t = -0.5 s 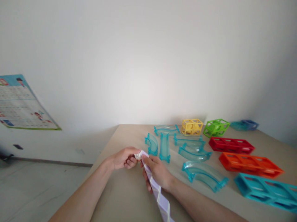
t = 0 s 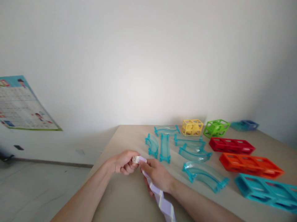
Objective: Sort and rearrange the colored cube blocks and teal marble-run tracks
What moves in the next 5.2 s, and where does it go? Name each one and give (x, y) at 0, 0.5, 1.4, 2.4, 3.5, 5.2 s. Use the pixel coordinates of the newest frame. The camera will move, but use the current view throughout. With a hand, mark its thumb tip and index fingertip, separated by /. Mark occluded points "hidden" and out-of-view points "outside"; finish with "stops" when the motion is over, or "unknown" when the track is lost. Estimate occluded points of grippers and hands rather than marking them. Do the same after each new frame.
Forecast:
purple and white snake puzzle: (161, 199) (166, 196) (155, 184) (161, 181) (155, 179) (155, 179)
straight teal track: (165, 148) (165, 148) (165, 148) (165, 148) (159, 148) (159, 150)
left hand: (141, 158)/(132, 163) (145, 153)/(143, 159) (111, 134)/(112, 140) (141, 139)/(141, 140) (156, 148)/(152, 147) (149, 143)/(147, 142)
right hand: (139, 160)/(141, 173) (145, 153)/(142, 166) (146, 183)/(144, 179) (158, 196)/(152, 192) (162, 152)/(159, 147) (153, 152)/(148, 153)

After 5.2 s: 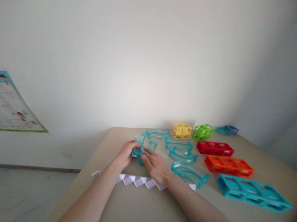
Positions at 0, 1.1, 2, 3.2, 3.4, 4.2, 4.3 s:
small curved teal track: (138, 149) (126, 146) (122, 146) stops
straight teal track: (149, 152) (152, 151) (151, 151) (140, 155) stops
long teal track: (179, 145) (179, 145) (179, 145) (137, 132) (139, 134) (142, 146) (142, 146)
left hand: (140, 146)/(139, 145) (130, 148)/(129, 147) (145, 158)/(148, 152) (141, 141)/(139, 130) (138, 138)/(140, 132) (133, 143)/(130, 141) (133, 142)/(131, 140)
right hand: (143, 155)/(139, 155) (143, 162)/(142, 153) (149, 157)/(146, 155) (145, 136)/(144, 135) (142, 136)/(142, 135) (151, 139)/(151, 138) (155, 137)/(152, 131)

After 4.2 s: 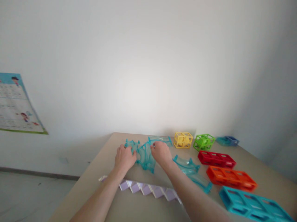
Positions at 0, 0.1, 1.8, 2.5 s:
wavy teal track: (160, 141) (159, 141) (145, 146) (144, 149)
left hand: (134, 150)/(132, 148) (135, 148)/(132, 147) (142, 153)/(143, 150) (143, 153)/(141, 152)
right hand: (153, 146)/(153, 145) (157, 144)/(154, 138) (145, 150)/(146, 149) (193, 180)/(179, 157)

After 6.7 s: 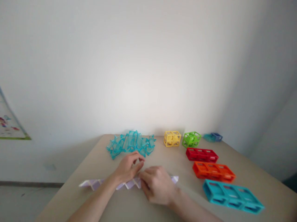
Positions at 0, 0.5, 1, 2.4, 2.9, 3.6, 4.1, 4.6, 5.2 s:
purple and white snake puzzle: (129, 183) (129, 184) (129, 185) (137, 197) stops
red long block: (202, 155) (201, 155) hidden (164, 155) (162, 155) (160, 157) stops
orange long block: (214, 171) (214, 171) hidden (164, 163) (163, 164) (161, 166) stops
teal long block: (232, 196) (232, 196) hidden (168, 177) (167, 178) (163, 181) stops
green cube block: (191, 139) (191, 139) (191, 139) (191, 139) (191, 139) (191, 139) (191, 139) (191, 143) (195, 146)
left hand: (145, 164)/(146, 164) (146, 191)/(148, 184) (146, 191)/(147, 186) (151, 176)/(148, 178) (155, 174)/(160, 160) (149, 171)/(152, 159) stops
right hand: (144, 181)/(142, 181) (196, 155)/(194, 150) unknown

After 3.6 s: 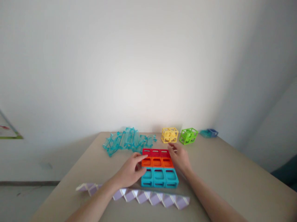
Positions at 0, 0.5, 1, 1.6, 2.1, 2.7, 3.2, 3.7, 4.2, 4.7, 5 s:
yellow cube block: (170, 135) (170, 135) (170, 135) (170, 135) (177, 141) (176, 139) (177, 141) (177, 140) (186, 153) (182, 165) (182, 165)
green cube block: (188, 136) (188, 135) (187, 139) (191, 142) (194, 146) (193, 146) (192, 144) (194, 141) (205, 153) (206, 167) (206, 167)
left hand: (145, 168)/(149, 156) (145, 168)/(149, 156) (145, 168)/(149, 156) (145, 168)/(149, 156) (144, 167)/(148, 156) (176, 152)/(174, 135) (175, 151)/(174, 136) (168, 148)/(165, 145) (161, 139)/(163, 136) (149, 163)/(153, 159) (146, 160)/(152, 158)
right hand: (170, 145)/(168, 143) (184, 136)/(186, 136) (182, 141)/(184, 143) (185, 142)/(188, 131) (184, 138)/(184, 139) (191, 148)/(182, 134) (185, 143)/(178, 133) (183, 139)/(180, 137) (191, 145)/(187, 145) (185, 154)/(182, 155) (184, 153)/(179, 150)

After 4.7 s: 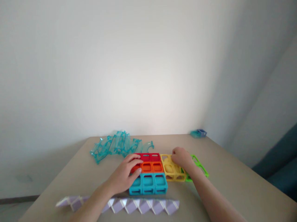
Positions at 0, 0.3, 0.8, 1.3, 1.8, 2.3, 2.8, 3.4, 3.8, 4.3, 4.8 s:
purple and white snake puzzle: (119, 205) (119, 205) (119, 205) (119, 205) (119, 205) (119, 205) (119, 205) (119, 205) (117, 214) (155, 137) (159, 141)
green cube block: (195, 168) (194, 169) (193, 169) (192, 168) (189, 168) stops
left hand: (139, 168)/(144, 163) (136, 165)/(143, 162) (136, 175)/(142, 163) (137, 175)/(143, 164) (136, 175)/(143, 165) (136, 173)/(143, 163) (136, 174)/(143, 164) (127, 214)/(122, 201) (122, 208)/(122, 207) (125, 171)/(124, 177) (136, 176)/(138, 160)
right hand: (176, 156)/(173, 157) (175, 155)/(171, 152) (175, 155)/(171, 150) (175, 155)/(171, 149) (184, 149)/(182, 147) (184, 151)/(186, 150) (141, 198)/(139, 161) (139, 201)/(141, 184) (127, 218)/(132, 206) (163, 141)/(163, 141) (162, 143)/(163, 142)

